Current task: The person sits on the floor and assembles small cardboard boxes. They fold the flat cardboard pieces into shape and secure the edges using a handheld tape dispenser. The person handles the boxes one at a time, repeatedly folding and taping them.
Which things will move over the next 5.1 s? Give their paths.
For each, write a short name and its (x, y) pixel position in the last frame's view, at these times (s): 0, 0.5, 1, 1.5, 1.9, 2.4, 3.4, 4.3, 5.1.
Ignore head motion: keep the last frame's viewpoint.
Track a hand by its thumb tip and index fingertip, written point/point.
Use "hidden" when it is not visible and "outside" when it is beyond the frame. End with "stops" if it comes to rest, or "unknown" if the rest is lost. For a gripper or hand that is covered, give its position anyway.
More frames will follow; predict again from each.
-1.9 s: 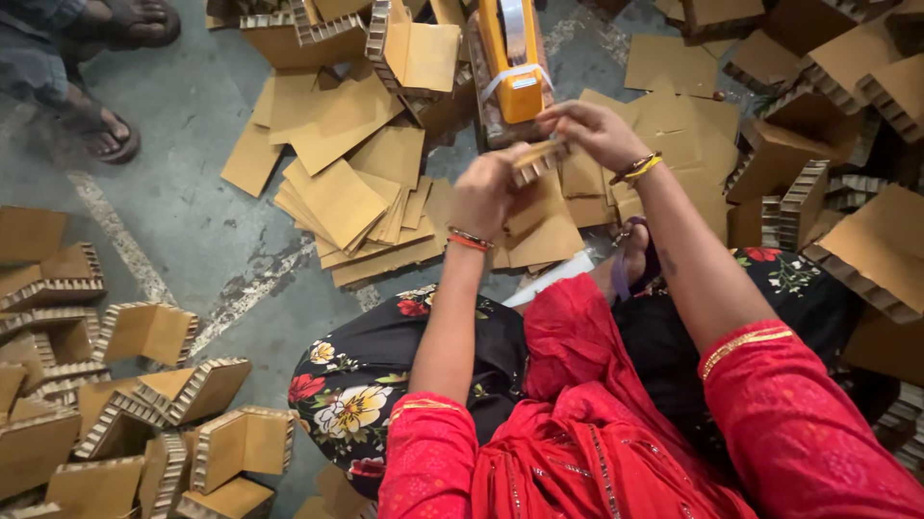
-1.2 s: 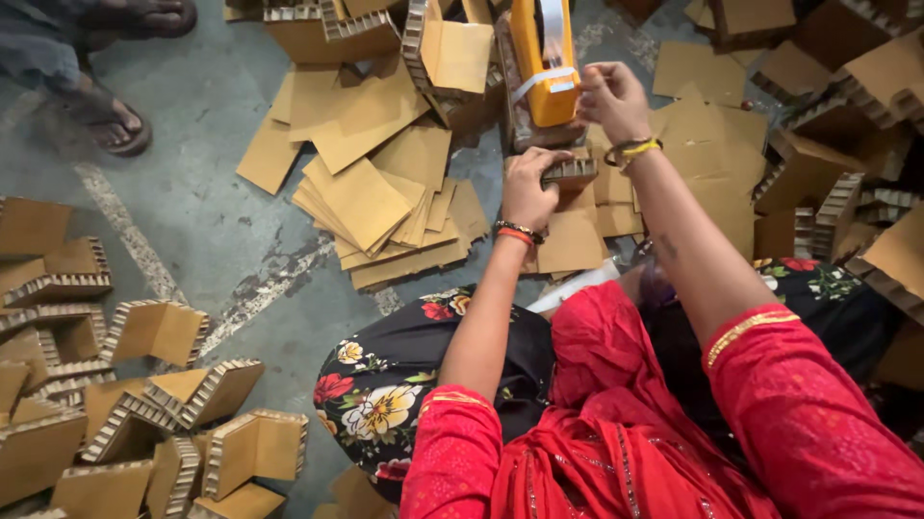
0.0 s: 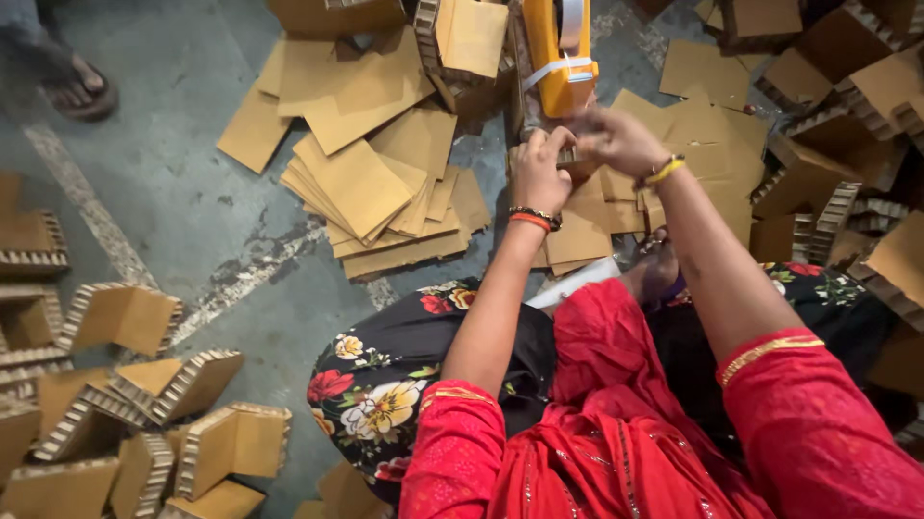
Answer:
folded honeycomb cardboard corner piece: (577, 161) (589, 171) (647, 165) outside hidden hidden hidden hidden hidden
folded honeycomb cardboard corner piece: (886, 89) (886, 89) (886, 89) (886, 89) (891, 70) (775, 7) (568, 221) (561, 220) (583, 208)
left hand: (557, 168)/(568, 143) (562, 177)/(575, 160) (625, 204)/(643, 186) (538, 179)/(524, 142) (549, 192)/(523, 134) (552, 192)/(522, 135) (541, 177)/(524, 136) (535, 211)/(541, 180) (547, 208)/(547, 184)
right hand: (575, 144)/(571, 122) (584, 132)/(584, 128) (652, 129)/(633, 138) outside (772, 109)/(820, 85) (835, 24)/(851, 4) (573, 211)/(559, 192) (554, 209)/(531, 190) (647, 138)/(655, 121)

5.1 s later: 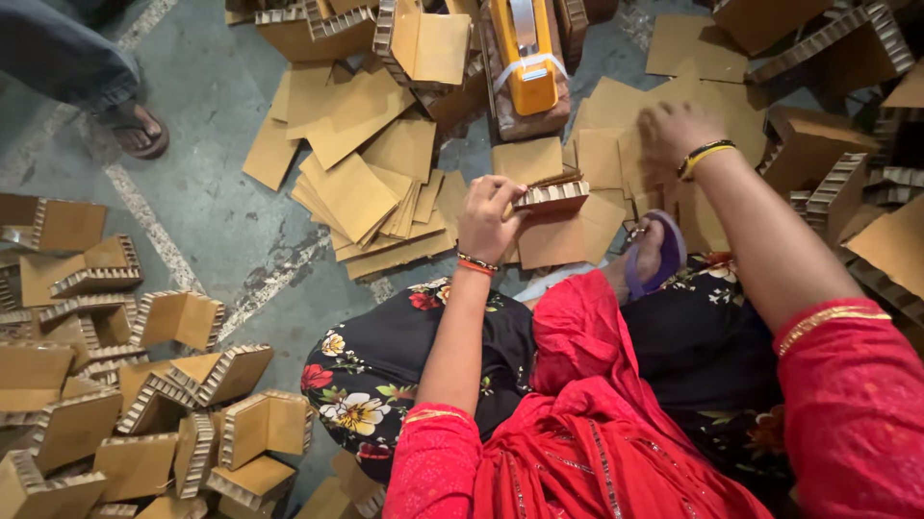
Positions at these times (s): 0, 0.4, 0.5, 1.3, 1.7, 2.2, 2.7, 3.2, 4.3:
folded honeycomb cardboard corner piece: (552, 213) (548, 214) (551, 213) (551, 201) (551, 202) (557, 200) (532, 194) (547, 207) (542, 194)
long flat cardboard sheet: hidden (697, 110) (697, 110) (636, 121) (595, 143) stops
small flat cardboard sheet: hidden hidden hidden hidden (664, 148) (644, 96) (551, 229) (567, 222) hidden
left hand: (525, 213)/(521, 190) (518, 212)/(520, 183) (516, 213)/(522, 181) (521, 206)/(522, 175) (522, 208)/(522, 174) (526, 211)/(525, 176) (538, 197)/(523, 173) (528, 209)/(528, 176) (534, 174)/(531, 153)
right hand: (641, 131)/(650, 112) (643, 133)/(643, 122) (652, 133)/(643, 114) (693, 89)/(687, 73) (641, 184)/(636, 119) (681, 108)/(669, 79) (571, 222)/(554, 203) (555, 216)/(550, 183) (542, 174)/(536, 152)

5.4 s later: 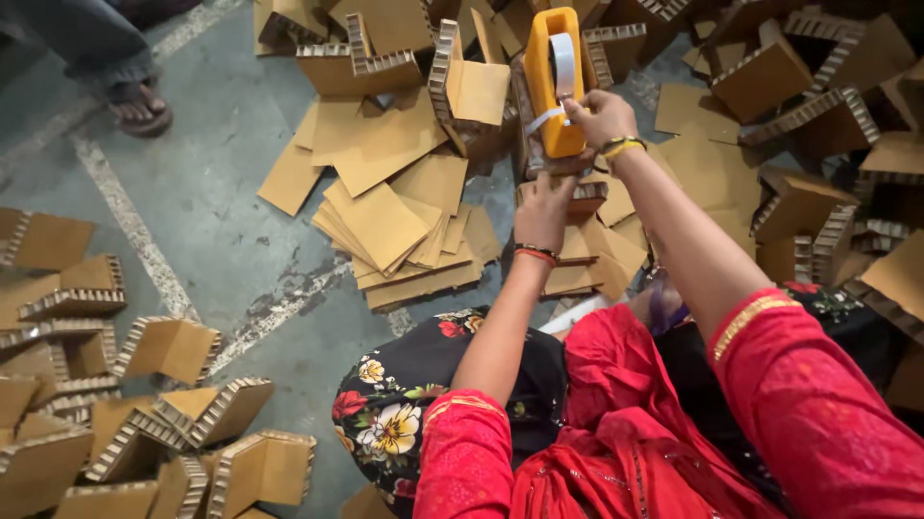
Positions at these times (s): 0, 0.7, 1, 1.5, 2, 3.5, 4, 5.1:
folded honeycomb cardboard corner piece: (580, 209) (592, 201) (586, 211) (591, 216) (565, 173) (576, 189) stops
left hand: (554, 197)/(570, 177) (565, 187)/(571, 170) (566, 190)/(572, 174) (572, 207)/(585, 188) (530, 188)/(521, 165) (539, 188)/(553, 162) (542, 190)/(561, 163) (545, 179)/(563, 159)
right hand: (568, 99)/(580, 105) (590, 204)/(608, 175) (578, 160)/(573, 152) (587, 184)/(589, 190) (594, 148)/(572, 151) (574, 189)/(585, 211) (575, 182)/(581, 151) (572, 133)/(580, 134)

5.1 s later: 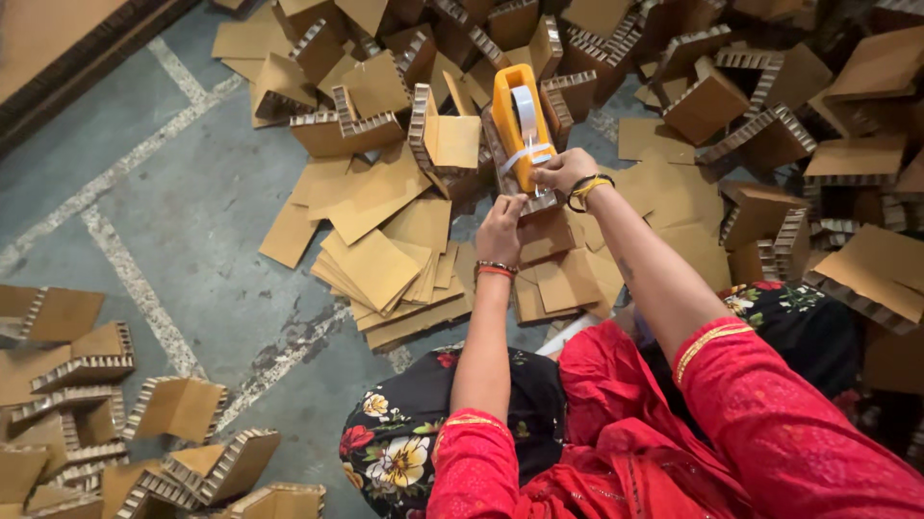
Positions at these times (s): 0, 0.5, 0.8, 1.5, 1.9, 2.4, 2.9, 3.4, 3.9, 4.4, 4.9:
folded honeycomb cardboard corner piece: (543, 223) (548, 221) (550, 225) (570, 229) (537, 198) (548, 227) (542, 212) (558, 218) (572, 228) (629, 286) hidden
left hand: (512, 216)/(525, 197) (516, 219)/(529, 200) (519, 219)/(532, 198) (553, 244)/(566, 235) (523, 217)/(494, 206) (527, 236)/(533, 210) (529, 223)/(530, 197) (532, 227)/(535, 201) (546, 236)/(554, 212) (554, 247)/(558, 220) (557, 262)/(538, 227)
right hand: (533, 176)/(541, 177) (534, 170)/(536, 176) (538, 176)/(543, 180) (576, 209)/(574, 192) (554, 214)/(561, 190) (564, 177)/(561, 171) (556, 191)/(562, 204) (560, 226)/(581, 200) (562, 207)/(571, 212) (624, 248)/(612, 247) (670, 141)/(678, 122)

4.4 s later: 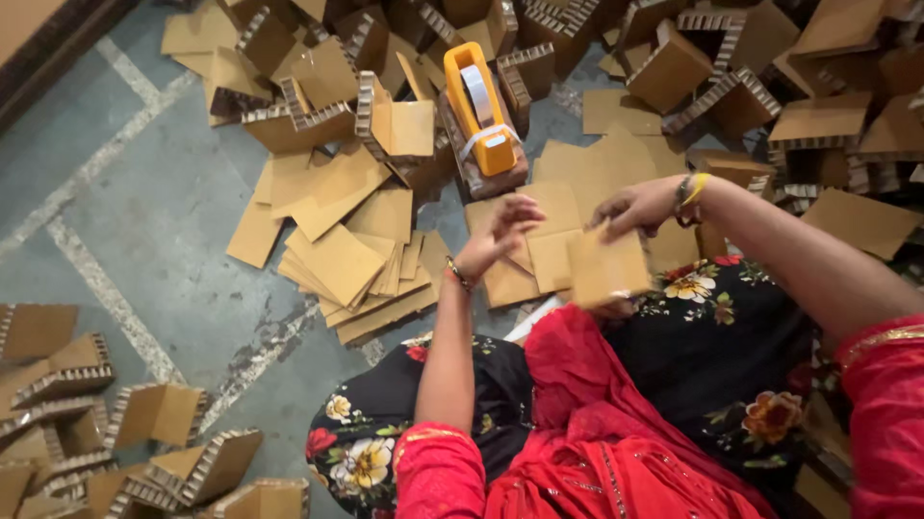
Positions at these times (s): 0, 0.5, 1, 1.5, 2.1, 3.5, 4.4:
folded honeycomb cardboard corner piece: (732, 111) (732, 111) (681, 115) (527, 262) (508, 265) (502, 238) (498, 238)
long flat cardboard sheet: (595, 180) (595, 180) (595, 180) (595, 180) (595, 180) (557, 193) (525, 197)
left hand: (526, 234)/(530, 205) (536, 245)/(514, 210) (519, 261)/(494, 201) (500, 251)/(478, 234) (497, 226)/(486, 210) (494, 245)/(481, 218) (499, 244)/(491, 217)
right hand: (600, 229)/(589, 227) (645, 111)/(653, 90) (691, 111)/(697, 104) (543, 248)/(538, 231) (523, 267)/(527, 246) (586, 149)/(584, 137) (508, 236)/(499, 211)

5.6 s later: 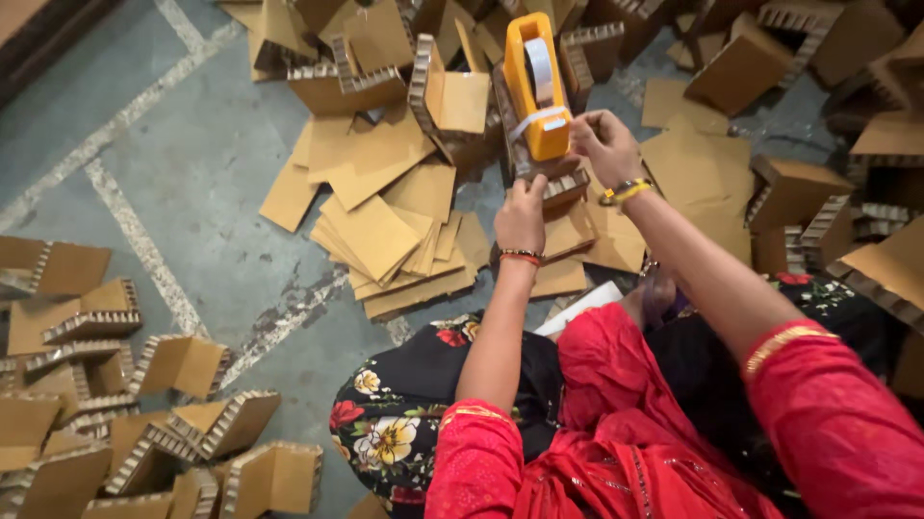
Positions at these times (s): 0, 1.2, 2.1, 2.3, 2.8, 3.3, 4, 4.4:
folded honeycomb cardboard corner piece: (564, 202) (576, 208) (590, 204) (596, 219) (516, 186) (560, 204) (563, 217) (568, 212)
long flat cardboard sheet: hidden hidden hidden (598, 201) (507, 156) hidden hidden hidden
left hand: (533, 197)/(543, 180) (547, 195)/(556, 175) (572, 197)/(578, 191) (582, 223)/(590, 211) (514, 205)/(478, 206) (536, 248)/(512, 186) (543, 219)/(543, 191) (549, 217)/(544, 187)
right hand: (573, 127)/(569, 127) (553, 159)/(558, 154) (581, 172)/(581, 168) (595, 187)/(594, 172) (545, 225)/(564, 171) (592, 208)/(598, 178) (564, 119)/(573, 119) (592, 199)/(594, 214)

